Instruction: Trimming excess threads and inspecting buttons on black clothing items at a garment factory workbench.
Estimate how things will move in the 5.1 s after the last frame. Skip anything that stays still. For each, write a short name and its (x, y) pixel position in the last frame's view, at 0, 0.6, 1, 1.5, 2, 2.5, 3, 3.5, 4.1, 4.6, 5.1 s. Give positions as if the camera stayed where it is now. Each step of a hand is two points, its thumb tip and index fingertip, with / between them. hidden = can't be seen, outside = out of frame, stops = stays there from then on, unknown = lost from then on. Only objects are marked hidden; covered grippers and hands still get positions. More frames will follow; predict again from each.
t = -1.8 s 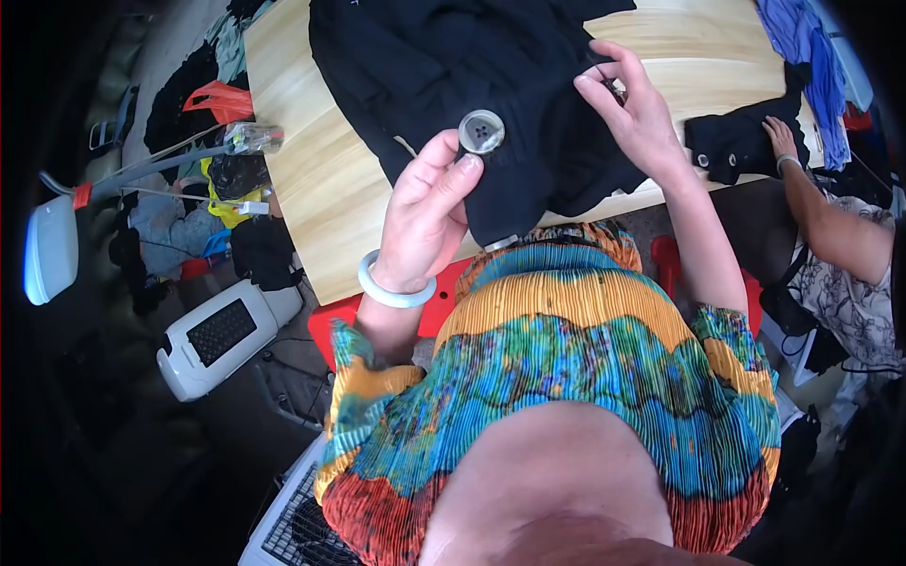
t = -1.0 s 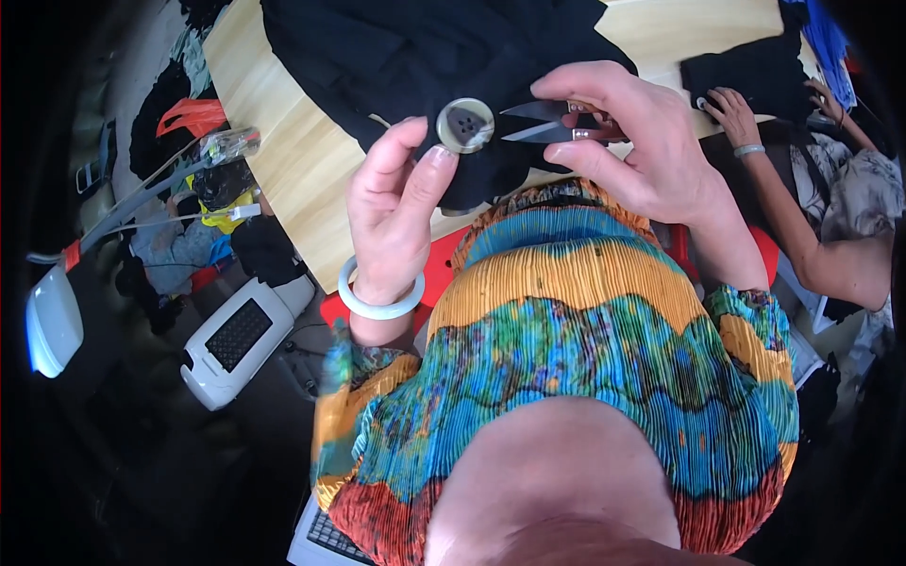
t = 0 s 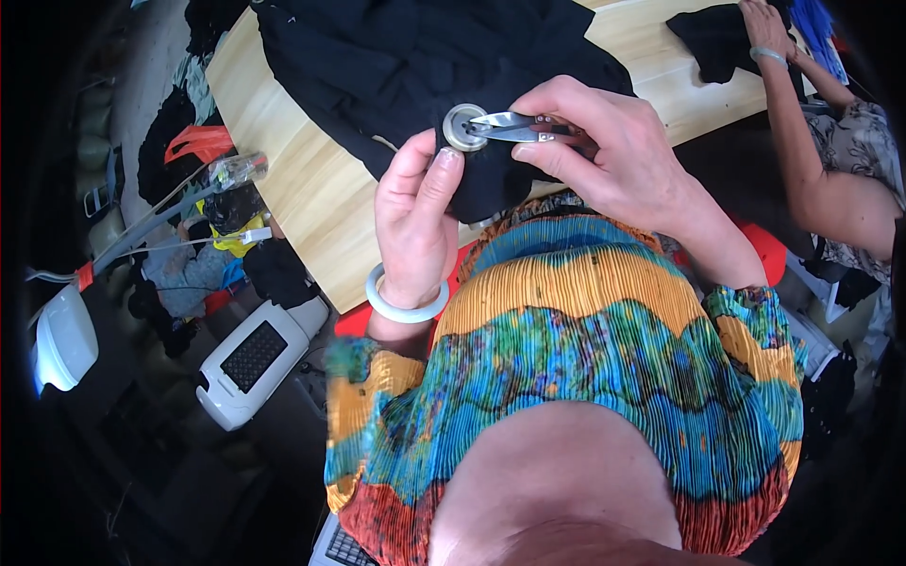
black garment with large buttons: (503, 88) (506, 87) (502, 117) (503, 122) (585, 84) (607, 71) (525, 113) (500, 94) (527, 67) (523, 88) (525, 81)
metal thread snips: (529, 129) (544, 121) (563, 107) (545, 110) (515, 117) (528, 96) (555, 68) (553, 73) (523, 141) (531, 160) (520, 154)
left hand: (445, 153)/(450, 122) (437, 156)/(450, 115) (438, 157)/(452, 117) (446, 127)/(468, 104) (446, 120)/(470, 110) (480, 91)/(500, 86) (459, 80)/(492, 78) (422, 103)/(450, 64) (435, 143)/(441, 96) (374, 142)/(430, 80) (382, 149)/(442, 91)
right hand: (529, 148)/(539, 115) (542, 142)/(546, 105) (552, 127)/(554, 96) (520, 140)/(510, 74) (502, 141)/(504, 114) (517, 109)/(525, 91) (526, 85)/(531, 83) (541, 105)/(548, 56) (531, 161)/(527, 146) (527, 187)/(520, 160) (513, 180)/(516, 151)

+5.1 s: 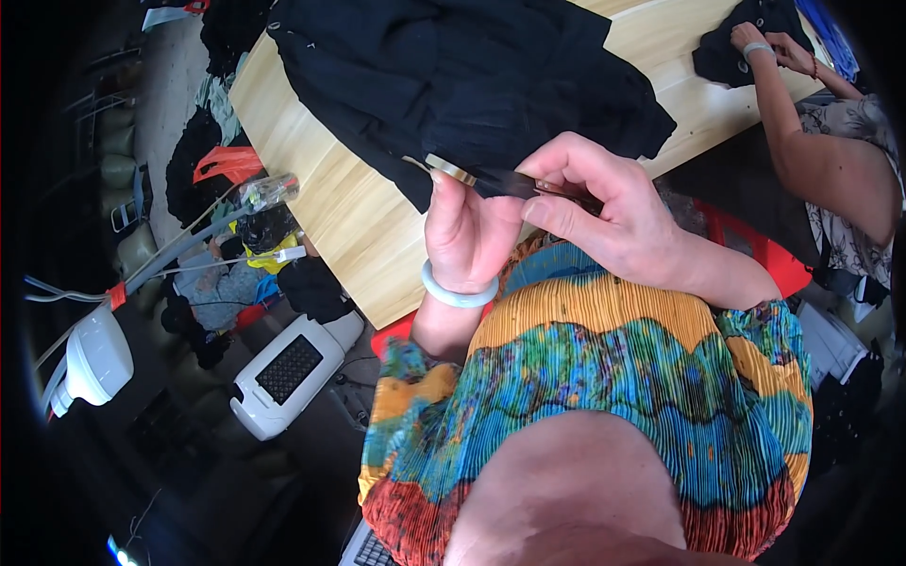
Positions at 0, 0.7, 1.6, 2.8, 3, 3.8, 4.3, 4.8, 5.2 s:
black garment with large buttons: (538, 116) (544, 102) (516, 154) (537, 131) (537, 136) (513, 130) (516, 127) (520, 123) (504, 122)
metal thread snips: (538, 185) (528, 173) (541, 85) (546, 50) (541, 56) (540, 175) (535, 184) (550, 170) (549, 135)
left hand: (411, 186)/(461, 130) (441, 178)/(463, 130) (430, 99)/(480, 83) (489, 176)/(502, 150) (484, 184)/(490, 135) (438, 190)/(461, 137) unknown
right hand: (532, 210)/(535, 182) (525, 199)/(531, 173) (517, 130)/(506, 63) (521, 84)/(520, 68) (515, 91)/(514, 74) (541, 198)/(536, 157) (541, 194)/(538, 169) (544, 191)/(547, 152) (535, 167)/(514, 121)

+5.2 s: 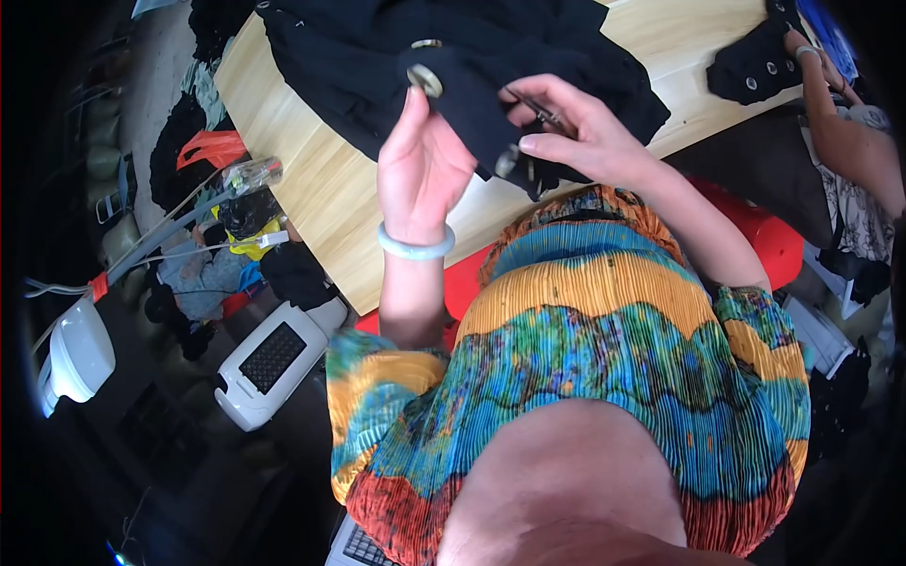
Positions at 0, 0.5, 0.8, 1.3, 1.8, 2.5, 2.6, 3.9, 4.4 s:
black garment with large buttons: (495, 99) (531, 83) (507, 96) (523, 84) (552, 63) (553, 92) (551, 94) (469, 85) (460, 86)
metal thread snips: (542, 113) (549, 79) (550, 75) (613, 134) (601, 124) (628, 60) (622, 57) (583, 89) (561, 97)
left hand: (408, 92)/(442, 60) (428, 111)/(482, 103) (444, 122)/(474, 99) (458, 130)/(463, 109) (467, 118)/(488, 93) (495, 82)/(522, 64) (486, 81)/(520, 58) (349, 134)/(402, 74) (378, 149)/(415, 80)
right hand: (526, 145)/(506, 98) (517, 117)/(517, 86) (513, 121)/(510, 87) (549, 140)/(544, 100) (550, 121)/(554, 92) (576, 82)/(569, 53) (573, 84)/(565, 52) (525, 132)/(512, 93) (512, 141)/(498, 104)

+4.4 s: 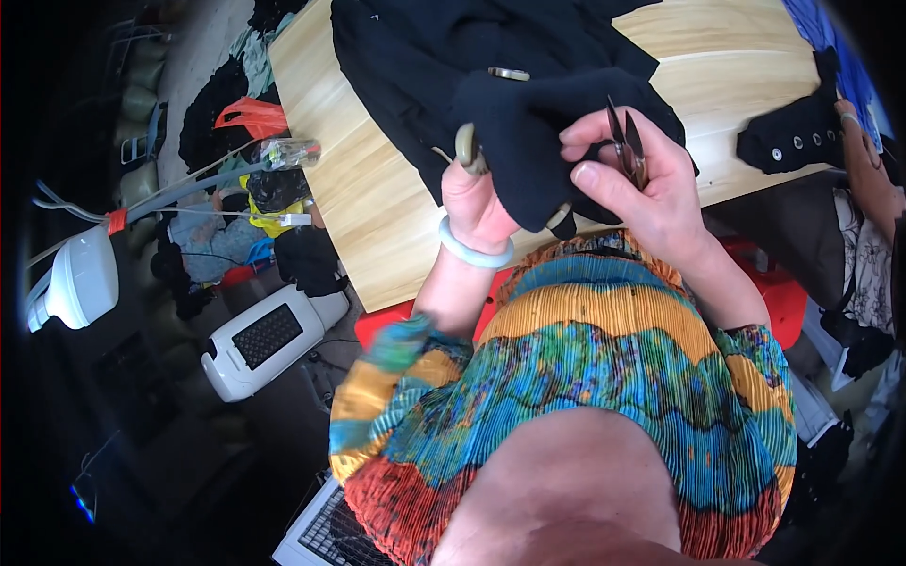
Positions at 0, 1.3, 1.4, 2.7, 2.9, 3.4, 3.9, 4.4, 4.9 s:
black garment with large buttons: (545, 116) (574, 128) (574, 129) (592, 115) (592, 115) (603, 114) (577, 110) (598, 129) (597, 132)
metal thread snips: (627, 146) (625, 132) (625, 133) (590, 191) (586, 187) (583, 183) (607, 177) (637, 133) (631, 144)
left hand: (459, 152)/(505, 100) (517, 143)/(544, 115) (513, 147)/(547, 114) (498, 177)/(514, 125) (488, 178)/(513, 134) (507, 181)/(529, 135) (458, 100)/(504, 73) (504, 124)/(553, 121) (514, 128)/(536, 119)
right hand: (580, 174)/(574, 139) (585, 154)/(585, 137) (586, 155)/(584, 134) (586, 217)/(592, 183) (584, 209)/(588, 181) (583, 200)/(590, 177) (575, 186)/(577, 137) (598, 153)/(601, 135) (619, 159)/(624, 127)

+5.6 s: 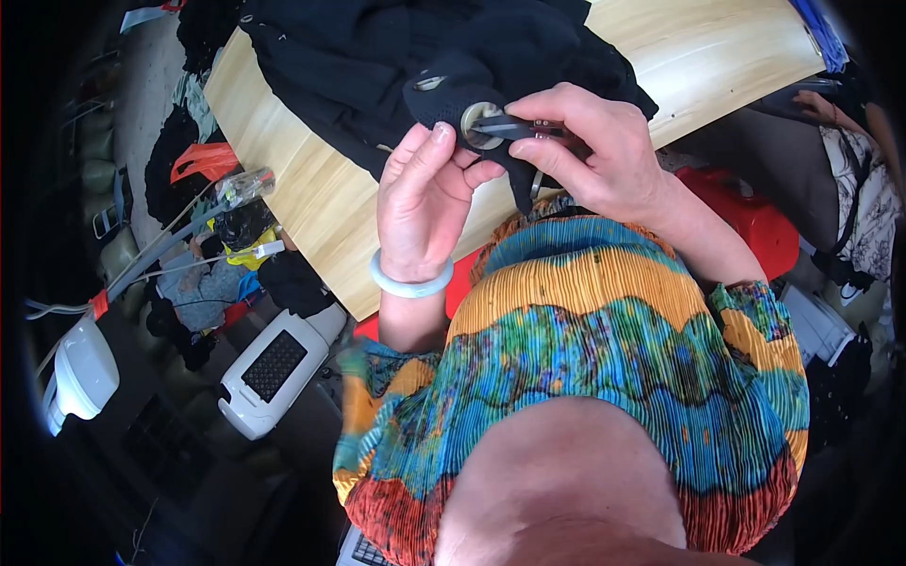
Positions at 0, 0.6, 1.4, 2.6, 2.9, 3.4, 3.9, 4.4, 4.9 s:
black garment with large buttons: (538, 74) (513, 94) (491, 99) (504, 99) (503, 100) (523, 99) (571, 72) (587, 72) (585, 69)
metal thread snips: (529, 129) (522, 113) (550, 128) (560, 119) (557, 115) (519, 147) (532, 139) (543, 137) (562, 119)
left hand: (435, 129)/(452, 125) (421, 112)/(450, 90) (418, 178)/(447, 102) (408, 110)/(451, 89) (436, 129)/(455, 116) (419, 143)/(433, 127) (462, 127)/(485, 114) (462, 123)/(483, 104) (456, 125)/(479, 102)
right hand: (522, 147)/(524, 115) (515, 141)/(500, 83) (519, 180)/(504, 109) (527, 161)/(515, 109) (529, 151)/(518, 99) (526, 167)/(516, 129) (547, 154)/(546, 124) (559, 154)/(562, 122) (551, 136)/(555, 111)

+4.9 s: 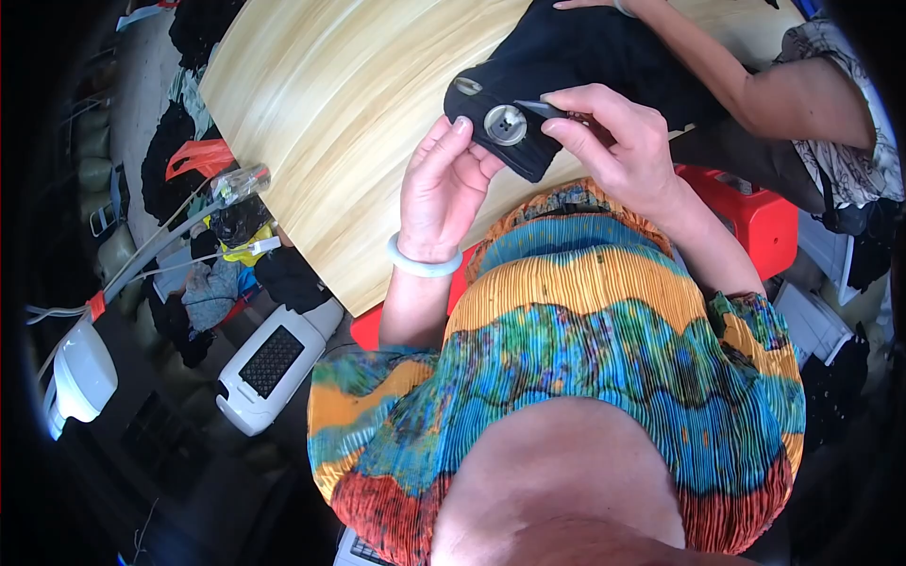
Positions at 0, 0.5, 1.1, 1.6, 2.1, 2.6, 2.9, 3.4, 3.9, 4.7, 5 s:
black garment with large buttons: (587, 64) (579, 63) (632, 64) (632, 71) (615, 78) (619, 77) (645, 81) outside hidden hidden hidden
metal thread snips: (563, 115) (552, 167) (561, 78) (592, 96) (600, 94) (517, 89) (498, 61) (720, 12) (770, 74) hidden hidden
left hand: (455, 120)/(478, 97) (441, 124)/(457, 98) (575, 228)/(562, 213) (500, 96)/(528, 114) (482, 76)/(487, 61) (340, 244)/(307, 226) (465, 163)/(374, 117) unknown
right hand: (552, 132)/(556, 107) (557, 165)/(545, 142) (538, 102)/(556, 67) (590, 144)/(559, 124) (570, 151)/(547, 110) (475, 136)/(449, 71) (427, 151)/(398, 124) (687, 11)/outside (735, 61)/(717, 49) (690, 162)/(674, 168) (726, 242)/(708, 239)

